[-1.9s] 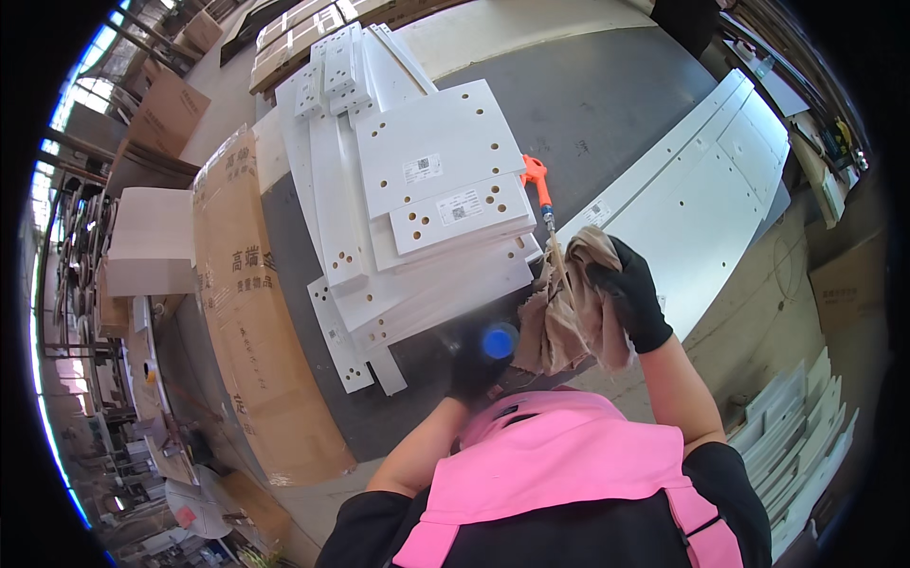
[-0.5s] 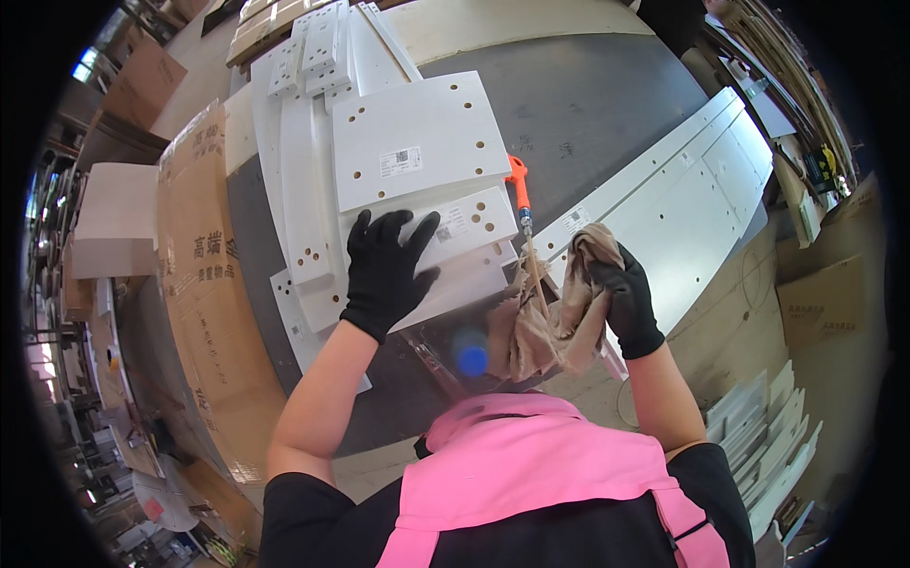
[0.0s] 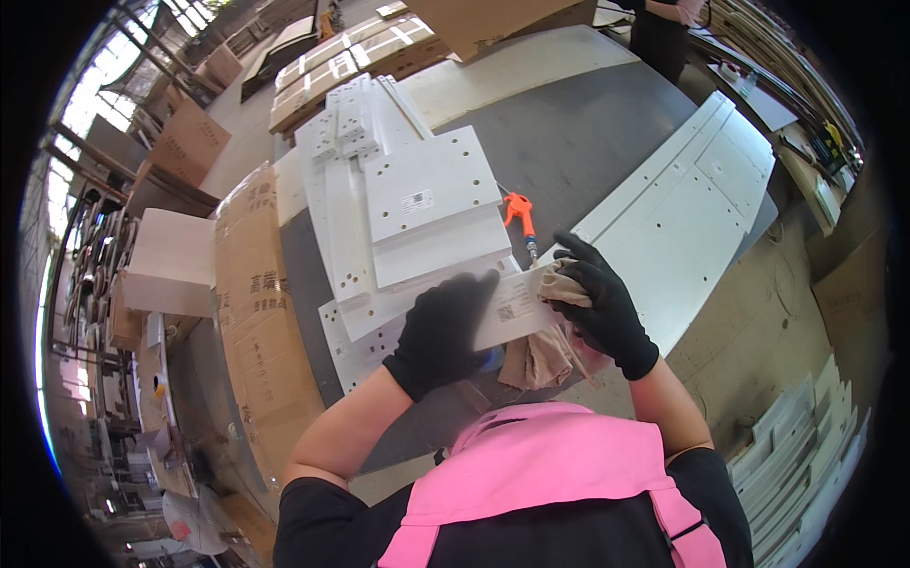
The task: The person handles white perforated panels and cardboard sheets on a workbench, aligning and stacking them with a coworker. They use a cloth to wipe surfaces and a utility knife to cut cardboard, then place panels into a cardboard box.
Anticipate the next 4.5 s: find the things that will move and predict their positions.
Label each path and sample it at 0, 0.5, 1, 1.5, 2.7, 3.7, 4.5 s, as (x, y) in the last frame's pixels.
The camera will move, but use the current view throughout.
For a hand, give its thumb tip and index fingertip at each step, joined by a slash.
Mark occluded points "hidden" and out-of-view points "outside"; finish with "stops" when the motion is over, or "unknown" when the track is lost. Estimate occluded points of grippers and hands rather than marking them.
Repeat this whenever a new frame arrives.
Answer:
beige wiping cloth: (566, 295) (567, 285) (610, 322) (485, 234) (436, 222) stops
small white labelled panel: (498, 310) (516, 315) (440, 256) (412, 252) hidden hidden hidden
stack of long white panels: (680, 220) (680, 220) (680, 220) (680, 220) (673, 255) (708, 279) (706, 315)
left hand: (487, 343)/(494, 270) (485, 357)/(487, 284) (417, 297)/(412, 243) (394, 277)/(376, 249) (532, 337)/(528, 333) (584, 343)/(571, 344) (596, 387)/(588, 389)
right hand: (557, 304)/(552, 273) (583, 279)/(577, 249) (622, 297)/(619, 281) (480, 206)/(479, 179) (642, 336)/(627, 333) (684, 408)/(672, 407) (672, 458)/(663, 454)

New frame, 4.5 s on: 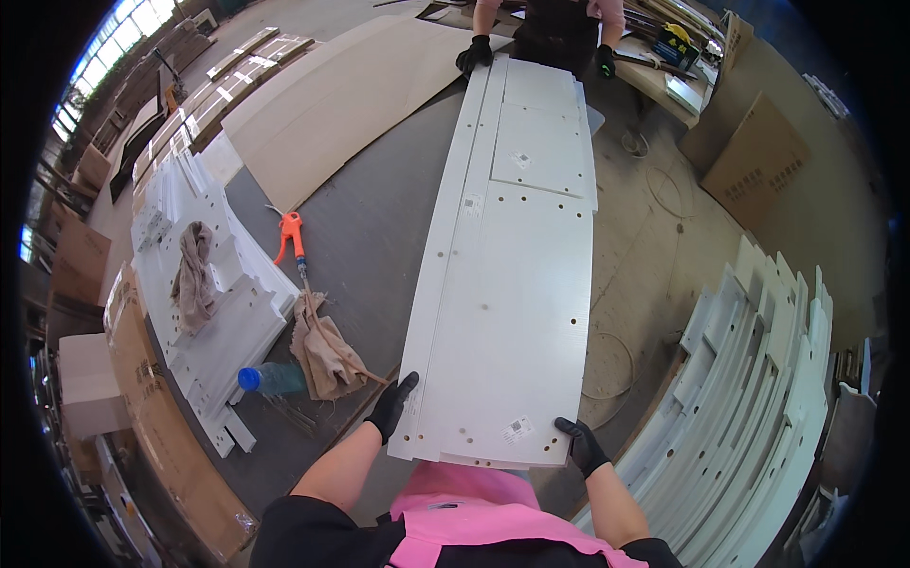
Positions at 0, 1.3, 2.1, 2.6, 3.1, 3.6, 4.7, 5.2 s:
stack of long white panels: (512, 256) (506, 336) (514, 339) (535, 292) (512, 183) (455, 107) (413, 98) (419, 103)
large flat cardboard sheet: (341, 106) (341, 106) (341, 106) (341, 106) (341, 106) (341, 106) (341, 106) (327, 119)
left hand: (416, 376)/(422, 379) (394, 457)/(404, 459) (402, 455)/(413, 456) (428, 428)/(440, 426) (448, 320)/(459, 320) (428, 243)/(445, 253) (398, 176)/(405, 184) (348, 183)/(356, 182)
right hand: (558, 421)/(550, 418) (537, 498)/(529, 491) (548, 499)/(539, 492) (594, 454)/(584, 446) (616, 306)/(603, 311) (576, 208)/(569, 218) (520, 108)/(516, 124) (524, 105)/(520, 120)

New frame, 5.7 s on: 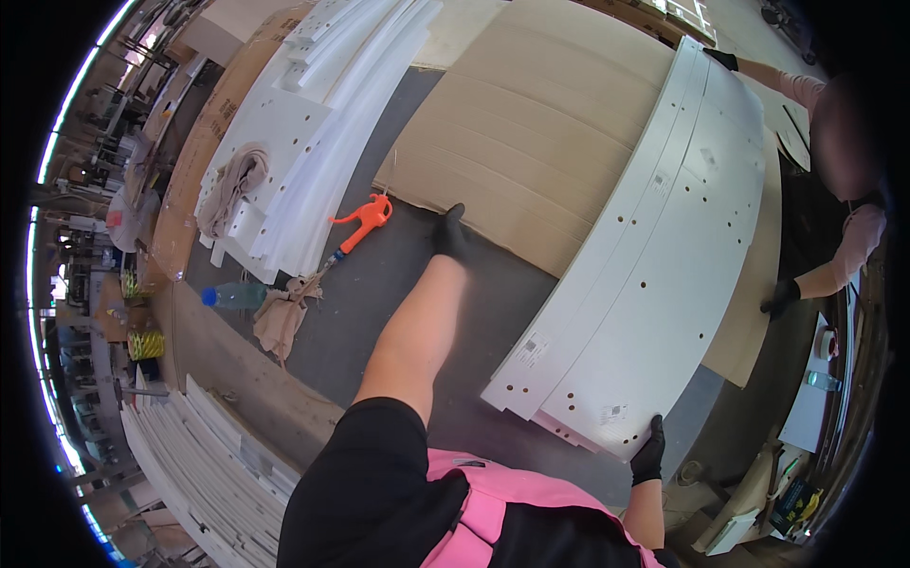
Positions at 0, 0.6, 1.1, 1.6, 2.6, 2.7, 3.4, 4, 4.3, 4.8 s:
stack of long white panels: (658, 248) (665, 288) (650, 309) (617, 354) (621, 287) (622, 279) (597, 266) (592, 273) (595, 263) (600, 256)
large flat cardboard sheet: (555, 149) (551, 186) (584, 229) (548, 326) (582, 337) (582, 337) (582, 337) (582, 337) (582, 337) (570, 292)
orange air blow gun: (367, 220) (367, 220) (338, 293) (295, 350) hidden hidden (372, 393) stops
left hand: (457, 206)/(460, 212) (484, 248)/(479, 239) (463, 299)/(465, 288) (398, 386)/(398, 369) (461, 418)/(465, 408) (463, 405)/(467, 397) (461, 357)/(457, 345) (472, 346)/(456, 343) (475, 334)/(442, 330) (353, 302)/(349, 304)
right hand: (659, 417)/(645, 406) (652, 453)/(637, 445) (628, 487)/(615, 476) (577, 527)/(566, 517) (605, 470)/(582, 466) (609, 462)/(586, 457) (616, 411)/(598, 415) (624, 403)/(601, 411) (648, 419)/(650, 428) (647, 474)/(641, 474)

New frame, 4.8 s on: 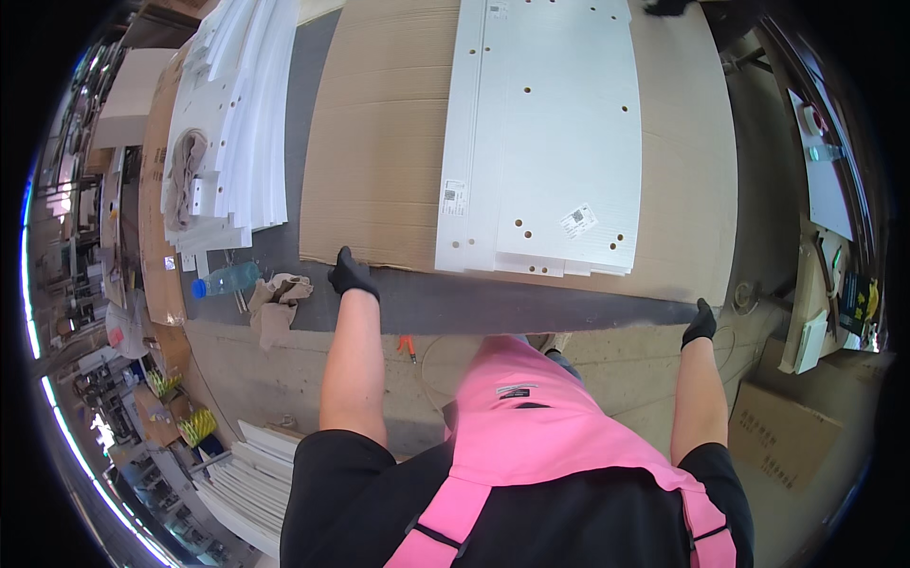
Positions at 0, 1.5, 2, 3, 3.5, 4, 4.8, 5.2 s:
stack of long white panels: (543, 99) (573, 142) (580, 175) (582, 176) (583, 155) (583, 171) stops
large flat cardboard sheet: (519, 121) (558, 151) (546, 142) stops
left hand: (338, 246)/(337, 253) (420, 353)/(417, 345) (484, 386)/(469, 362) (506, 355)/(502, 339) (499, 346)/(507, 334) (498, 341)/(504, 327) (501, 345)/(509, 333) (511, 347)/(517, 338)
right hand: (701, 298)/(697, 302) (733, 326)/(734, 330) (662, 354)/(673, 318) (657, 341)/(661, 320) (666, 327)/(654, 323) (664, 319)/(652, 318) (673, 315)/(662, 316) (677, 315)/(663, 318)

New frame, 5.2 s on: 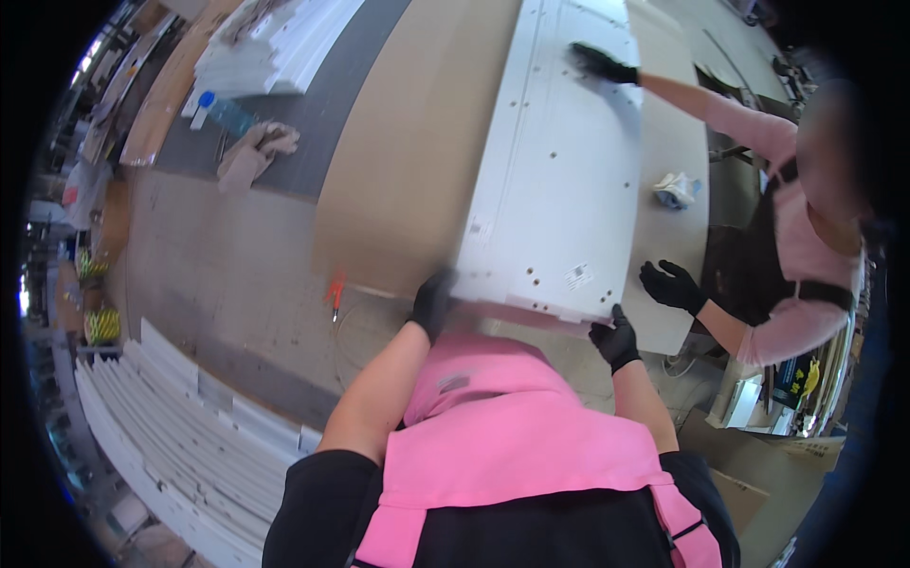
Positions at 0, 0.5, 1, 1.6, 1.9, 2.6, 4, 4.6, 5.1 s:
stack of long white panels: (564, 142) (563, 121) (558, 128) (566, 109) stops
narrow white drilled strip: hidden hidden hidden hidden hidden hidden (230, 70) (220, 91) (220, 80)
left hand: (451, 274)/(458, 270) (437, 258)/(449, 260) (427, 265)/(438, 267) (388, 320)/(391, 322) (388, 336)/(394, 331) (309, 289)/(306, 295) (231, 104)/(221, 85) (222, 126)/(210, 105) (221, 134)/(211, 114)
right hand: (616, 304)/(602, 308) (597, 304)/(584, 309) (598, 306)/(586, 315) (596, 336)/(589, 337) (584, 338)/(580, 341) (501, 315)/(500, 318) (296, 243)/(303, 243) (309, 287)/(313, 294) (320, 315)/(327, 322)

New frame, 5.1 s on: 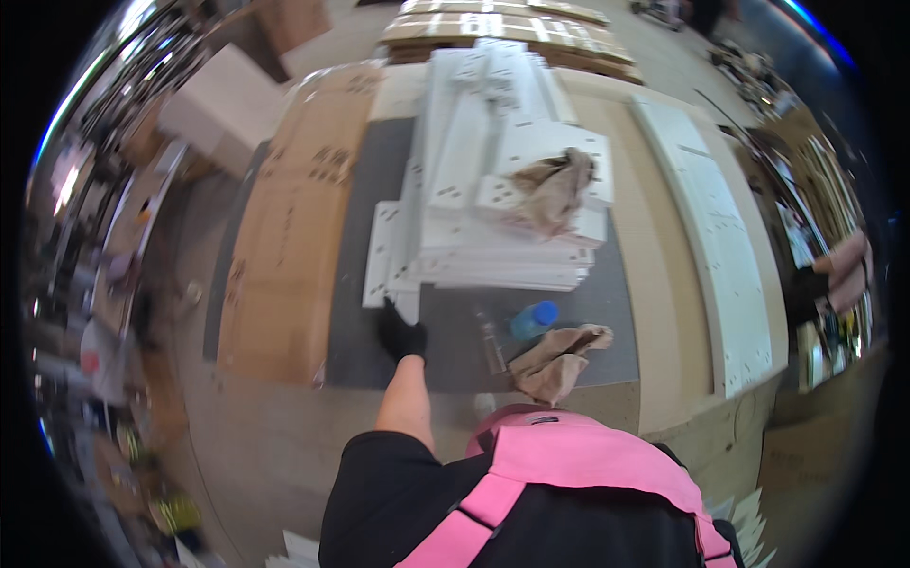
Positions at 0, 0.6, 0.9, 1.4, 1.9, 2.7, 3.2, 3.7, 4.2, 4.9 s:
short narrow white panel: (380, 253) (380, 253) (380, 253) (370, 249) (365, 255) (356, 353) (724, 314) (738, 322) (661, 246) (657, 247)
narrow white drilled strip: (405, 256) (397, 280) (394, 269) (394, 269) (394, 269) (394, 269) (394, 269) hidden hidden hidden
left hand: (416, 326)/(386, 299) (411, 373)/(382, 350) (416, 339)/(379, 308) (379, 316)/(352, 289) (396, 335)/(374, 306) (390, 385)/(369, 376) (688, 374)/(679, 344) (713, 371)/(706, 351) (653, 292)/(632, 275) (648, 309)/(644, 287)
right hand: (633, 459)/(633, 460) (622, 399)/(615, 395) (625, 412)/(620, 408) (637, 434)/(633, 428) (620, 427)/(619, 426) (640, 424)/(630, 416) (710, 387)/(702, 366) (714, 365)/(704, 358) (744, 291)/(746, 277) (698, 219)/(694, 197)

